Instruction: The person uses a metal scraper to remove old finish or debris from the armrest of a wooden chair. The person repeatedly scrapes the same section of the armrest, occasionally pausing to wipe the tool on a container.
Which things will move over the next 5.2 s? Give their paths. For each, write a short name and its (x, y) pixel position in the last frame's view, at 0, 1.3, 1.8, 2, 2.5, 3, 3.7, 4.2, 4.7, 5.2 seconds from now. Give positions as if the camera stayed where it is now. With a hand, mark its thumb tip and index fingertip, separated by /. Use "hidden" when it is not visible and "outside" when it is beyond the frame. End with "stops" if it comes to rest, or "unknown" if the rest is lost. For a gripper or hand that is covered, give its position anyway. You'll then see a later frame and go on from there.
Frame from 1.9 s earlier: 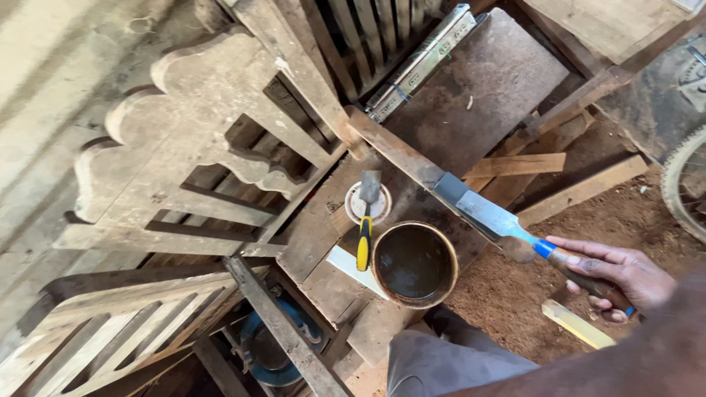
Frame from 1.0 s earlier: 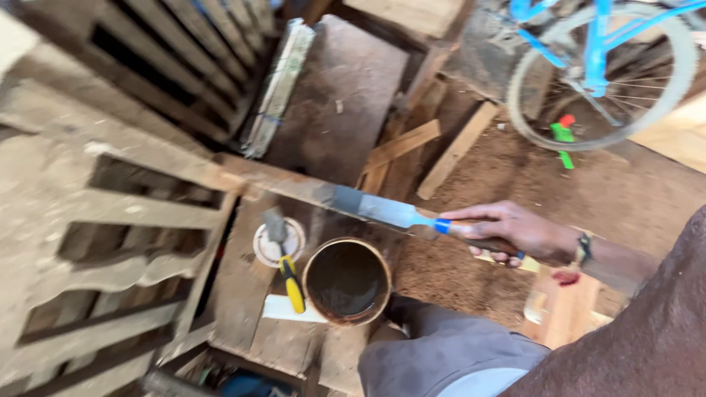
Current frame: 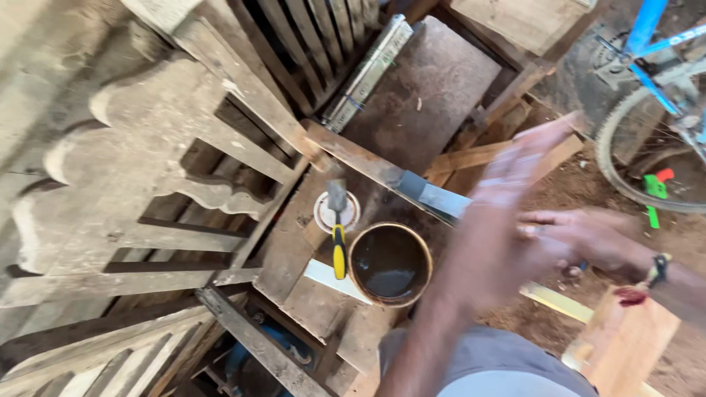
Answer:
wide steel chisel with blue-collared dark handle: (507, 225) (561, 138) (512, 228) (508, 228) (531, 229) (525, 230) (525, 231) (509, 216) (494, 206) (482, 195)
left hand: (547, 219)/(518, 140) (420, 198)/(385, 170) (478, 229)/(454, 198) (431, 232)/(421, 220) (406, 238)/(404, 233) (487, 225)/(462, 199) (496, 230)/(476, 205) (483, 215)/(454, 191) (467, 204)/(446, 184) (454, 197)/(436, 181)
right hand: (524, 221)/(509, 220) (595, 152)/(566, 136) (536, 234)/(518, 222) (539, 235)/(517, 221) (562, 239)/(543, 222) (557, 238)/(539, 226) (557, 238)/(540, 228) (542, 225)/(525, 213) (529, 212)/(510, 203) (514, 202)/(500, 193)

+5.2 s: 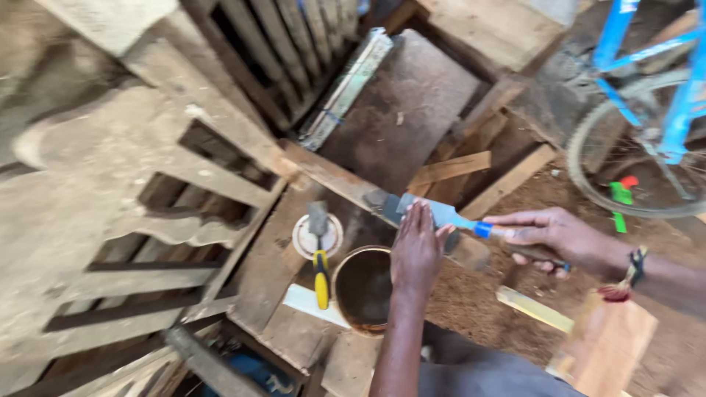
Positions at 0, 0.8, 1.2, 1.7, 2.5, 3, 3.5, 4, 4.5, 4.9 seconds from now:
wide steel chisel with blue-collared dark handle: (482, 229) (542, 276) (501, 255) (498, 245) (544, 274) (546, 281) (538, 276) (524, 267) (509, 257) (495, 222)
left hand: (453, 232)/(432, 213) (495, 261)/(463, 235) (474, 252)/(443, 226) (469, 241)/(437, 214) (498, 260)/(463, 231) (497, 265)/(460, 235) (487, 262)/(466, 239) (485, 259)/(451, 230) (477, 250)/(445, 224) (461, 225)/(432, 201)
right hand: (519, 240)/(501, 227) (562, 281)/(542, 263) (538, 267)/(518, 251) (538, 255)/(521, 241) (569, 280)/(551, 262) (556, 276)/(538, 262) (553, 279)/(531, 260) (554, 275)/(533, 257) (543, 267)/(525, 250) (532, 239)/(523, 228)

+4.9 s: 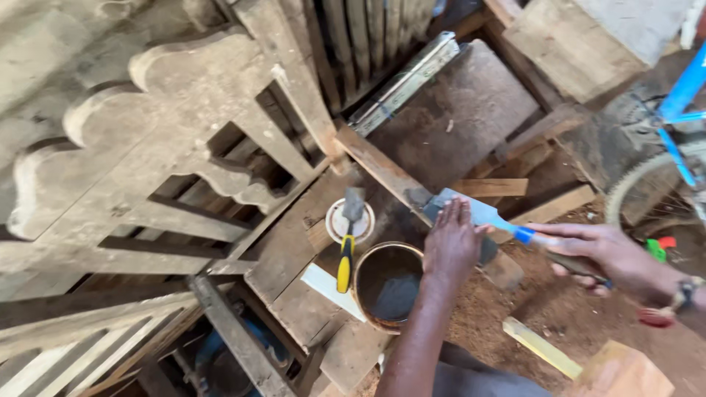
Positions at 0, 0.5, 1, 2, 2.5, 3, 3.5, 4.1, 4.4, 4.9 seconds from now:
wide steel chisel with blue-collared dark handle: (523, 235) (530, 244) (537, 267) (557, 299) (564, 318) (549, 315) (501, 281) (501, 292) (491, 262) (530, 295)
left hand: (489, 232)/(463, 204) (496, 239)/(470, 211) (499, 253)/(468, 224) (513, 280)/(482, 247) (516, 295)/(483, 256) (508, 295)/(485, 266) (471, 281)/(441, 245) (468, 282)/(436, 248) (455, 261)/(434, 240) (488, 278)/(462, 248)
right hand: (559, 257)/(548, 245) (569, 269)/(553, 257) (563, 279)/(546, 261) (546, 300)/(529, 279) (558, 308)/(540, 289) (548, 307)/(531, 289) (542, 304)/(521, 284) (522, 304)/(505, 286) (515, 275)/(498, 256) (542, 286)/(523, 273)

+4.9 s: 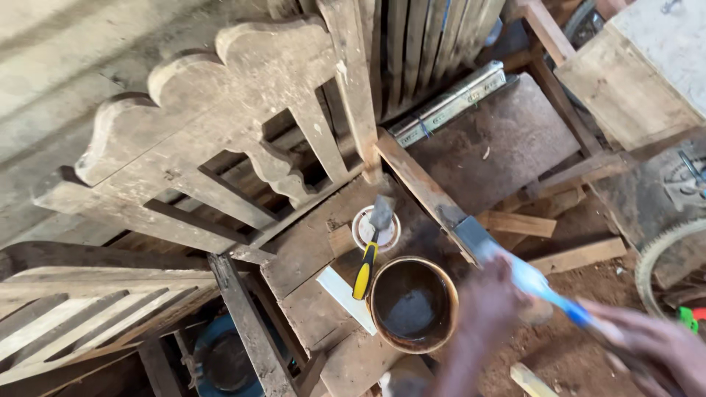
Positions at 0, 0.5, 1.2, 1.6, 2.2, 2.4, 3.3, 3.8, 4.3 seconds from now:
wide steel chisel with blue-collared dark handle: (577, 314) (603, 344) (563, 266) (612, 344) (591, 309) (537, 241) (621, 335) (621, 345) (580, 318)
left hand: (533, 291)/(508, 257) (553, 312)/(527, 272) (529, 262)/(500, 230) (563, 317)/(530, 277) (543, 285)/(511, 245) (505, 232)/(476, 198) (570, 307)/(540, 270) (576, 316)/(535, 272) (530, 298)/(518, 274)
right hand: (593, 307)/(570, 292) (601, 315)/(580, 295) (591, 287)/(572, 271) (592, 318)/(570, 298) (591, 299)/(571, 278) (575, 259)/(557, 247) (602, 325)/(581, 308) (608, 325)/(587, 303) (584, 313)/(562, 296)

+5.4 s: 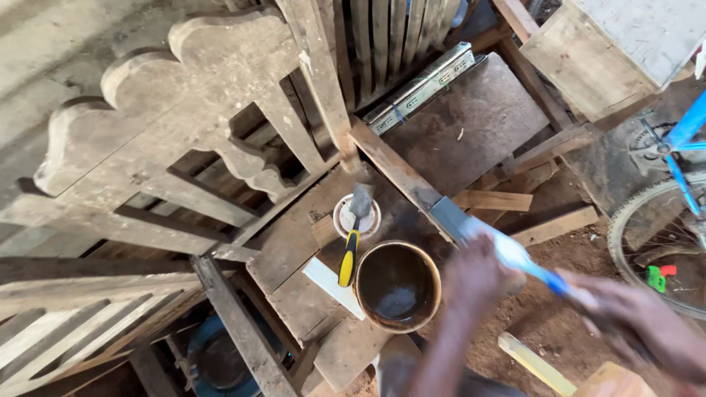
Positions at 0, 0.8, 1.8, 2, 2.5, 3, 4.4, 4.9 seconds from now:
wide steel chisel with blue-collared dark handle: (556, 285) (602, 331) (590, 330) (563, 281) (590, 324) (611, 359) (509, 260) (536, 279)
left hand: (521, 271)/(487, 236) (548, 297)/(524, 259) (542, 306)/(510, 271) (516, 269)/(496, 250) (543, 298)/(512, 261) (563, 326)/(527, 282) (478, 261)/(447, 229) (496, 266)/(464, 227)
right hand: (587, 300)/(569, 281) (620, 335)/(597, 308) (582, 314)/(560, 291) (575, 283)/(553, 261) (581, 306)/(558, 289) (605, 351)/(584, 329) (545, 282)/(527, 266) (551, 283)/(532, 265)

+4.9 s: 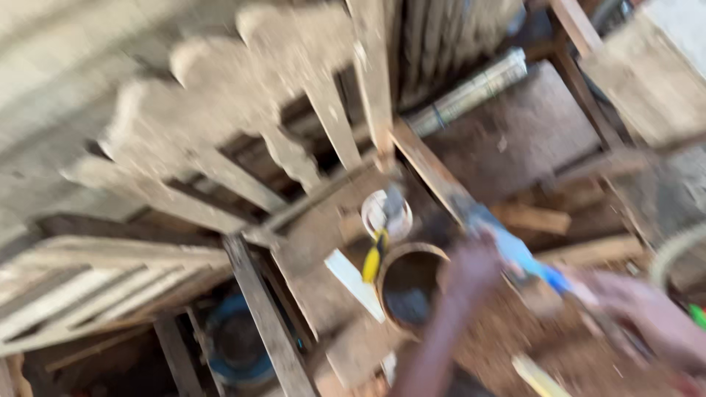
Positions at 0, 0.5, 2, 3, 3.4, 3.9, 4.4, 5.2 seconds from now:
wide steel chisel with blue-collared dark handle: (557, 281) (595, 324) (579, 298) (569, 270) (620, 332) (628, 341) (607, 332) (588, 287)
left hand: (516, 266)/(484, 225) (543, 301)/(515, 264) (538, 281)/(512, 252) (538, 258)/(512, 227) (579, 303)/(545, 265) (578, 316)/(549, 286) (560, 304)/(531, 266) (550, 274)/(515, 238)
right hand: (573, 286)/(552, 268) (608, 328)/(586, 307) (614, 320)/(595, 297) (606, 293)/(588, 278) (652, 353)/(624, 324) (651, 354)/(626, 331) (633, 348)/(604, 321) (621, 311)/(598, 289)

